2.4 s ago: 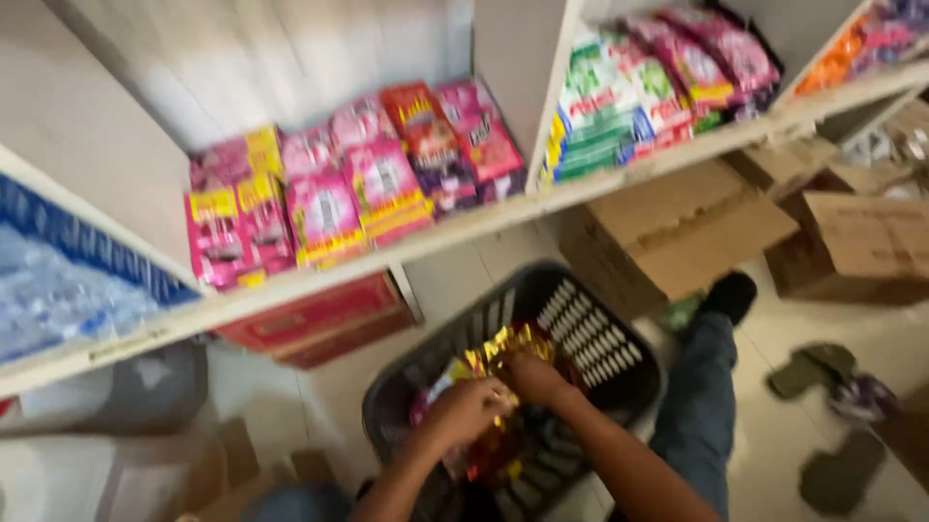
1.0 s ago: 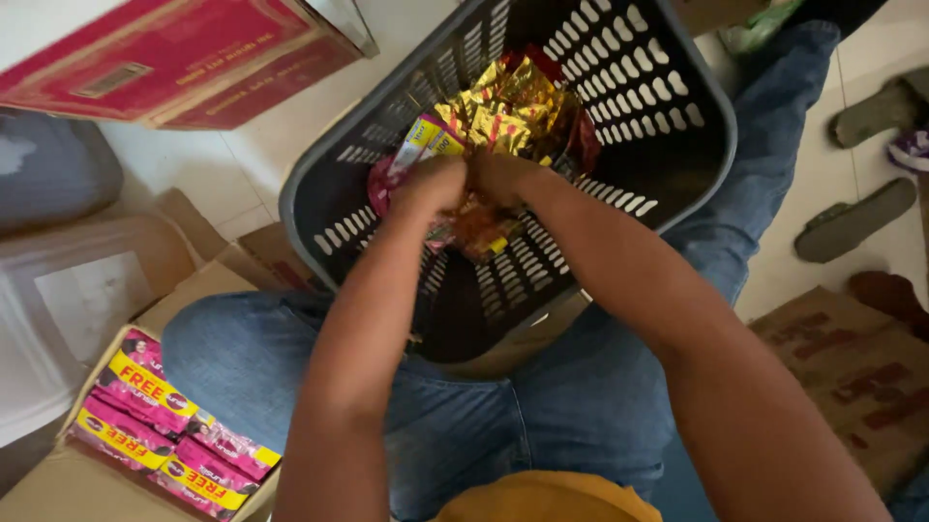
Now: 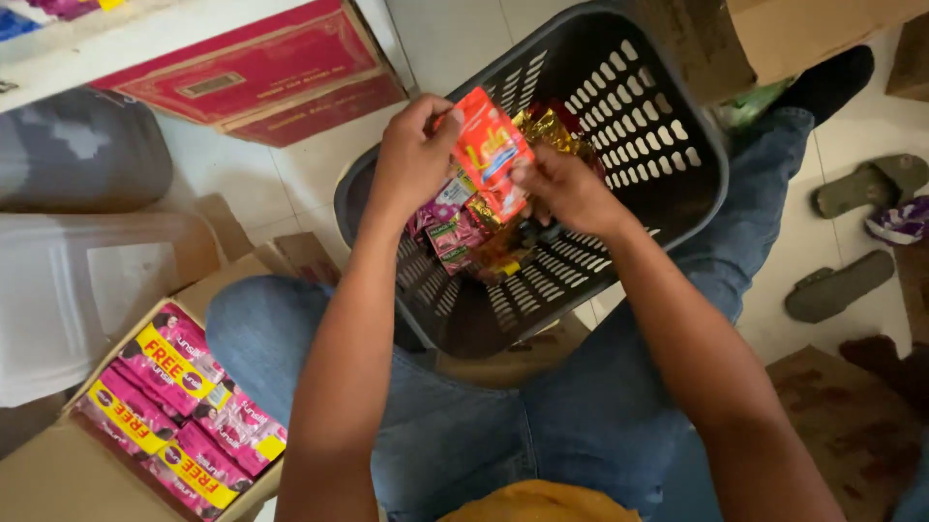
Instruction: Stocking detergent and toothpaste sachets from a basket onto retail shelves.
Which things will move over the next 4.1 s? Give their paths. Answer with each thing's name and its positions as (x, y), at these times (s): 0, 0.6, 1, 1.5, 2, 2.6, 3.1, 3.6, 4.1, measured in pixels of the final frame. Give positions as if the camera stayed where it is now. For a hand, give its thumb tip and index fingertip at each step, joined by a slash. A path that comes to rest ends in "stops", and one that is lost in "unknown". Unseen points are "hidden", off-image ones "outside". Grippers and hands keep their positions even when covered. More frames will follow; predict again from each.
orange Lala sachet: (491, 152) (492, 137) outside outside hidden hidden hidden hidden hidden
gold foil sachet strip: (552, 135) (552, 135) (552, 135) (552, 135) (552, 135) (552, 135) (502, 206) (508, 189) (489, 207)
left hand: (458, 113)/(457, 124) (454, 106)/(450, 92) outside outside (517, 181)/(511, 166) (470, 207)/(466, 193) (479, 204)/(469, 193) (481, 207)/(468, 199) (479, 211)/(467, 200)
right hand: (514, 172)/(519, 184) (530, 178)/(525, 180) outside outside (540, 148)/(540, 140) (587, 138)/(588, 137) (565, 165)/(563, 162) (550, 222)/(552, 218) (519, 177)/(521, 164)

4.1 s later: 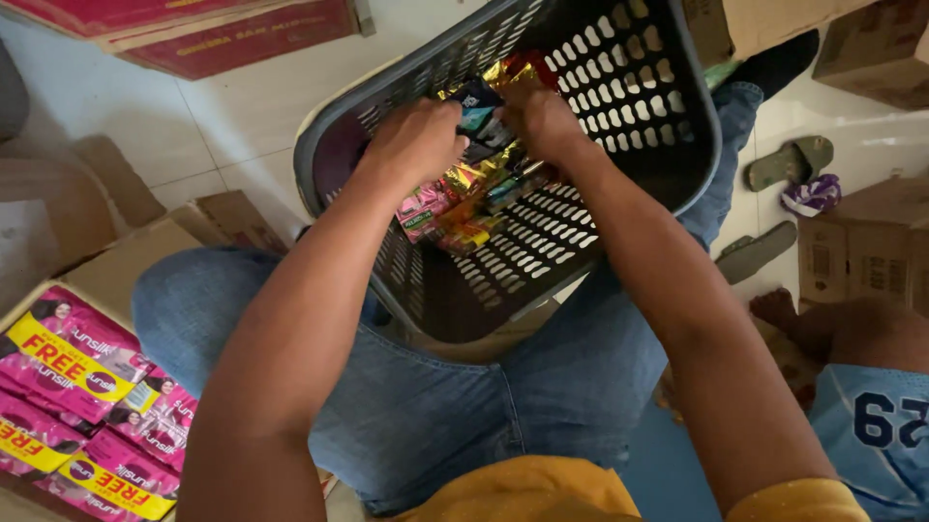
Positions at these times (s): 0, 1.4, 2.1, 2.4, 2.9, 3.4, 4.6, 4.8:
pink Del fabric softener sachet: hidden (493, 123) (495, 140) (505, 121) (516, 110) outside outside outside
gold foil sachet strip: (486, 130) (592, 152) stops
left hand: (463, 144)/(448, 132) (463, 153)/(451, 142) (455, 159)/(448, 156) (495, 115)/(478, 133) (490, 77)/(476, 92) outside outside (555, 119)/(552, 116)
right hand: (501, 113)/(503, 99) (514, 82)/(517, 59) (526, 159)/(540, 135) (516, 124)/(523, 119) (534, 116)/(520, 140) outside (550, 104)/(545, 97) (534, 150)/(533, 143)

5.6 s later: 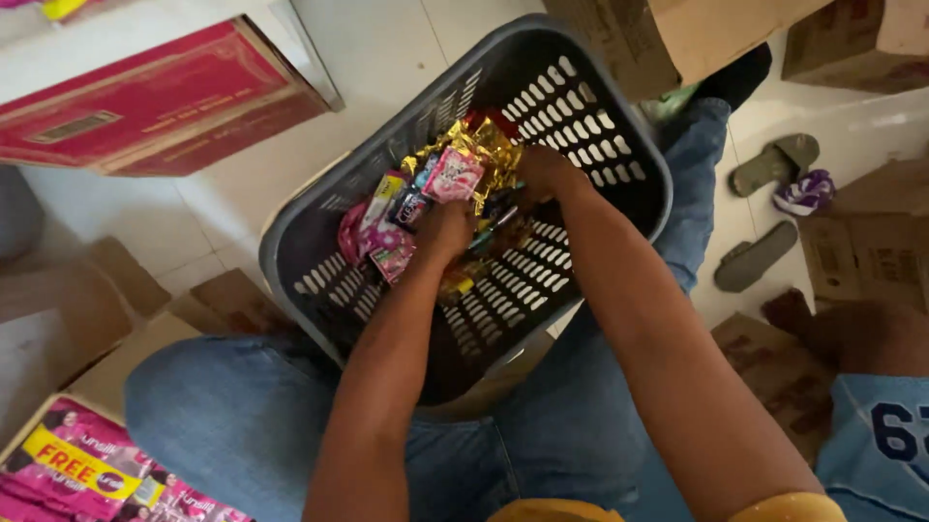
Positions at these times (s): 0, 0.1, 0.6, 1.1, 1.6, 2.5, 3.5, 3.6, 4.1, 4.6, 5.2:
pink rose 3X sachet: (453, 175) (452, 176) (462, 163) (479, 146) (474, 120) outside outside outside stops
dark blue Clear sachet pack: hidden hidden hidden hidden hidden hidden (430, 237) (430, 237) (430, 237) (430, 237) (438, 209)
left hand: (474, 215)/(470, 217) (470, 223)/(468, 226) (446, 174)/(408, 180) (447, 139)/(454, 145) (446, 118)/(454, 126) outside outside outside (423, 223)/(420, 226) (429, 236)/(417, 225) (453, 206)/(448, 203)
right hand: (525, 187)/(525, 178) (520, 182)/(524, 175) (482, 184)/(473, 167) (483, 147)/(485, 156) (501, 121)/(500, 141) outside outside (493, 41)/(499, 44) (495, 187)/(501, 176) (513, 166)/(514, 164) (512, 160)/(510, 149)

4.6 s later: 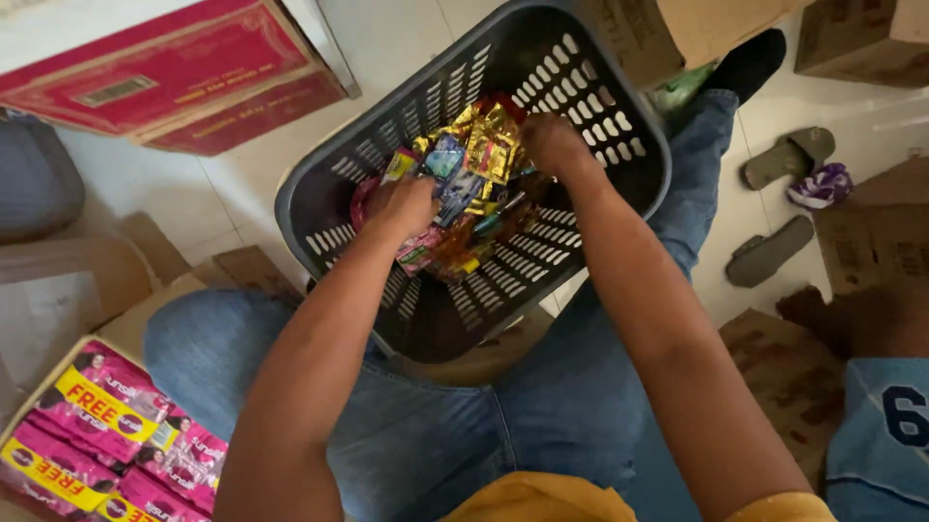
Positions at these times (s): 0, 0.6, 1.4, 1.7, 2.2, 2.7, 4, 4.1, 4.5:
Clear sachet pack with yellow FREE band: hidden hidden hidden hidden hidden hidden (430, 199) (397, 181) (181, 21)
dark blue Clear sachet pack: (449, 174) (452, 165) (432, 158) stops
left hand: (438, 205)/(427, 195) (463, 178)/(458, 176) (462, 200)/(462, 202) (457, 196)/(454, 197) (453, 198)/(450, 194) (462, 226)/(458, 223) (415, 181)/(418, 168) (389, 175)/(394, 155) (96, 34)/outside
right hand: (524, 142)/(525, 141) (522, 136)/(522, 126) (531, 186)/(528, 184) (524, 188)/(517, 188) (513, 198)/(513, 187) (491, 215)/(485, 206) (439, 153)/(416, 117) (417, 104)/(415, 23) outside

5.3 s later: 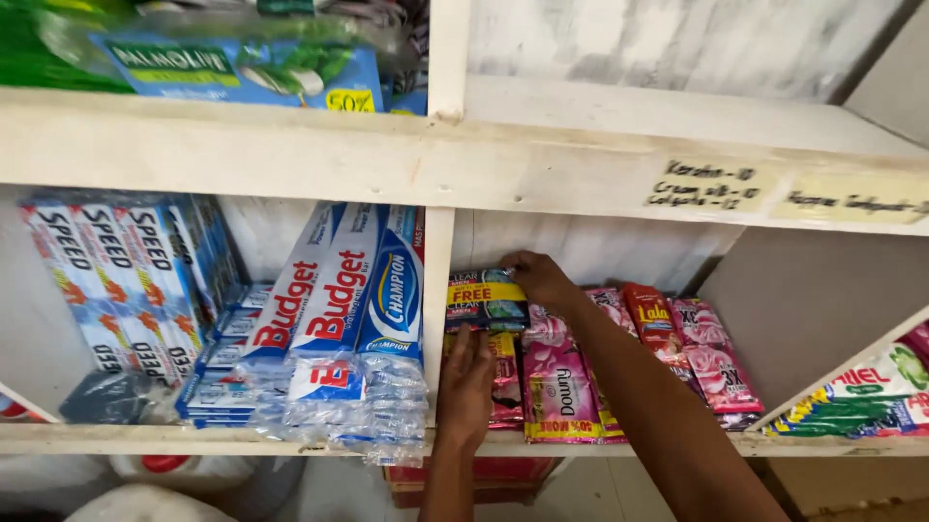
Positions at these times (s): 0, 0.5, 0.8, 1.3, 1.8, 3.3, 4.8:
gold foil sachet strip: outside outside outside outside outside (656, 502) hidden
left hand: (487, 352)/(468, 326) (484, 352)/(465, 324) (483, 347)/(464, 325) (681, 485)/(679, 471) outside outside/(581, 520) outside
right hand: (511, 277)/(502, 270) (484, 332)/(472, 300) (477, 323)/(465, 298) (672, 490)/(660, 499) outside outside/(637, 516) outside/(675, 521)

